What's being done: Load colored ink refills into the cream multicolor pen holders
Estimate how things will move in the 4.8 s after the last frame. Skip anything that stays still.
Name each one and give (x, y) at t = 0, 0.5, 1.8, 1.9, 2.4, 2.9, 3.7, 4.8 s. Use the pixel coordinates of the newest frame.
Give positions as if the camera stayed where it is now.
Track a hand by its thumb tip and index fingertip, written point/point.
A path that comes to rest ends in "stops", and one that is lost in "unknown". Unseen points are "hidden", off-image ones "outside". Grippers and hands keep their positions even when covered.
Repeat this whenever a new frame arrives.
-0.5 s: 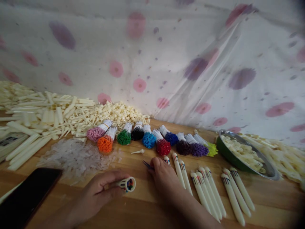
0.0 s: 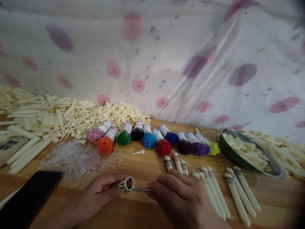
cream multicolor pen barrel: (124, 184) (125, 187) (123, 186) (124, 186) (124, 186) (118, 178) (118, 187) (117, 189)
metal tweezers: (146, 190) (145, 187) (151, 186) (150, 186) (150, 185) (156, 182) (144, 197) (141, 197)
left hand: (125, 188)/(133, 179) (127, 191)/(135, 180) (124, 192)/(131, 179) (124, 193)/(132, 181) (126, 191)/(135, 178) (115, 178)/(121, 173) (113, 182)/(118, 183) (111, 184)/(114, 189)
right hand: (153, 191)/(148, 192) (148, 190)/(146, 190) (159, 186)/(154, 185) (159, 187)/(153, 186) (157, 187)/(151, 184) (157, 182)/(153, 185) (149, 199)/(142, 196) (146, 197)/(138, 200)

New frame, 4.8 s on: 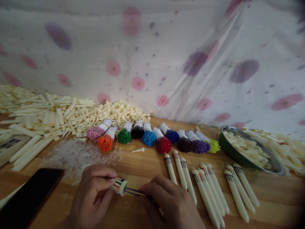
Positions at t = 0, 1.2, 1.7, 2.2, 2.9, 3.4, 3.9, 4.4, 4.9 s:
cream multicolor pen barrel: (117, 185) (129, 187) (129, 189) (129, 186) (119, 172) (118, 170) (119, 171) (119, 176) (121, 174)
metal tweezers: (140, 193) (149, 184) (147, 188) (148, 186) (154, 177) (156, 173) stops
left hand: (111, 181)/(114, 186) (123, 190)/(133, 176) (124, 192)/(135, 177) (124, 190)/(133, 175) (122, 175)/(122, 171) (123, 173)/(122, 167) (123, 174)/(123, 169) (122, 177)/(123, 174) (122, 176)/(123, 172)
right hand: (146, 193)/(138, 196) (158, 186)/(151, 188) (156, 190)/(149, 191) (157, 191)/(151, 187) (152, 165)/(153, 166) (204, 137)/(204, 141) (200, 144)/(201, 148) (201, 144)/(205, 149) (205, 140)/(207, 147)

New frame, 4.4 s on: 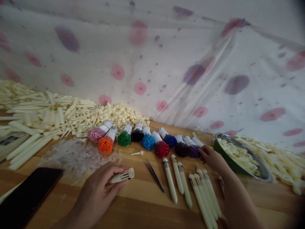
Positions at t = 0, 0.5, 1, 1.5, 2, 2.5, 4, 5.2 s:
cream multicolor pen barrel: (121, 177) (122, 175) (122, 176) (121, 175) (116, 167) (112, 172) (104, 165) (120, 178)
purple ink refill: hidden hidden hidden hidden hidden (134, 180) (132, 170) (148, 174)
left hand: (123, 178)/(125, 175) (123, 178)/(124, 174) (123, 178)/(125, 173) (122, 178)/(124, 173) (117, 172)/(119, 165) (122, 172)/(120, 170) (116, 165)/(112, 164) (114, 179)/(122, 176)
right hand: (198, 150)/(201, 154) (201, 146)/(203, 153) (195, 145)/(195, 147) (199, 147)/(199, 148) (197, 145)/(203, 153) (141, 172)/(139, 181) (142, 173)/(143, 172) (166, 173)/(167, 175)

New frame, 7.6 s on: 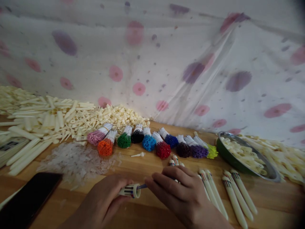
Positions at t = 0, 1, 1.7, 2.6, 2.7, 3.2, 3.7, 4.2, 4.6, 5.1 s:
cream multicolor pen barrel: (128, 191) (130, 191) (126, 188) (120, 184) (120, 183) (120, 184) (121, 185) (123, 187) stops
metal tweezers: (144, 186) (147, 185) (144, 185) (150, 170) (149, 170) (152, 178) stops
left hand: (124, 193)/(134, 184) (127, 194)/(138, 183) (122, 189)/(129, 182) (111, 184)/(120, 182) (113, 184)/(120, 183) (117, 182)/(119, 182) (115, 185)/(121, 184) (116, 188)/(121, 187) (116, 188)/(122, 187) (120, 187)/(121, 187)
right hand: (162, 189)/(148, 180) (162, 189)/(150, 181) (154, 185)/(146, 185) (154, 170)/(154, 172) (153, 170)/(155, 174) (209, 146)/(210, 151) (200, 150)/(201, 149) (200, 148)/(200, 147) (200, 151)/(198, 150) (201, 182)/(210, 195)

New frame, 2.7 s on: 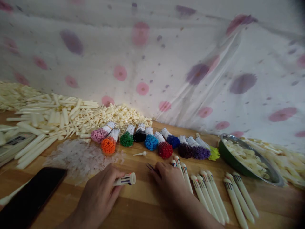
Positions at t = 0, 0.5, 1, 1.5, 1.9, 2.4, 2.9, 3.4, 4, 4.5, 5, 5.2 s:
cream multicolor pen barrel: (123, 180) (123, 181) (124, 182) (125, 184) (125, 185) (125, 186) (127, 192) (127, 194) (127, 194) (127, 195) (129, 198) (129, 197)
metal tweezers: (152, 169) (155, 176) stops
yellow ink refill: hidden hidden hidden hidden hidden hidden (154, 199) (151, 201) (150, 200) (150, 199) (144, 204) (145, 202)
left hand: (116, 180)/(123, 180) (120, 179)/(122, 179) (118, 182)/(124, 181) (119, 184)/(124, 184) (119, 184)/(124, 184) (122, 184)/(124, 184) (120, 189)/(125, 190) (121, 191)/(125, 192) (121, 193)/(126, 193) (120, 194)/(126, 193) (124, 195)/(128, 196) (124, 195)/(128, 196)
right hand: (155, 169)/(157, 173) (211, 147)/(212, 153) (202, 151)/(203, 150) (202, 149)/(201, 148) (202, 153)/(200, 151) (204, 182)/(211, 195) (166, 203)/(176, 215) (163, 201)/(171, 214) (162, 200)/(170, 213) (162, 199)/(170, 212) (144, 202)/(153, 218) (147, 189)/(153, 215)

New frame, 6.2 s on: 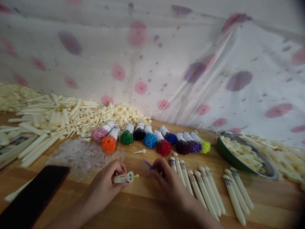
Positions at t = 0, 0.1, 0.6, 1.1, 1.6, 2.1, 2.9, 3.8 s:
cream multicolor pen barrel: (122, 178) (122, 179) (122, 177) (122, 178) (126, 181) (126, 182) (128, 188) (126, 186)
metal tweezers: (153, 169) (150, 175) (155, 177) (154, 180) (152, 180) (152, 181) (148, 189) (155, 191)
left hand: (124, 179)/(121, 177) (124, 179)/(120, 178) (126, 176)/(121, 176) (127, 179)/(121, 178) (128, 184)/(128, 181) (128, 184)/(128, 181) (125, 189)/(130, 186) (124, 187)/(126, 187)
right hand: (153, 171)/(152, 172) (153, 174)/(151, 173) (154, 177)/(151, 178) (152, 179)/(150, 184) (152, 180)/(150, 187) (151, 181)/(150, 188) (152, 189)/(147, 192) (155, 193)/(150, 195)

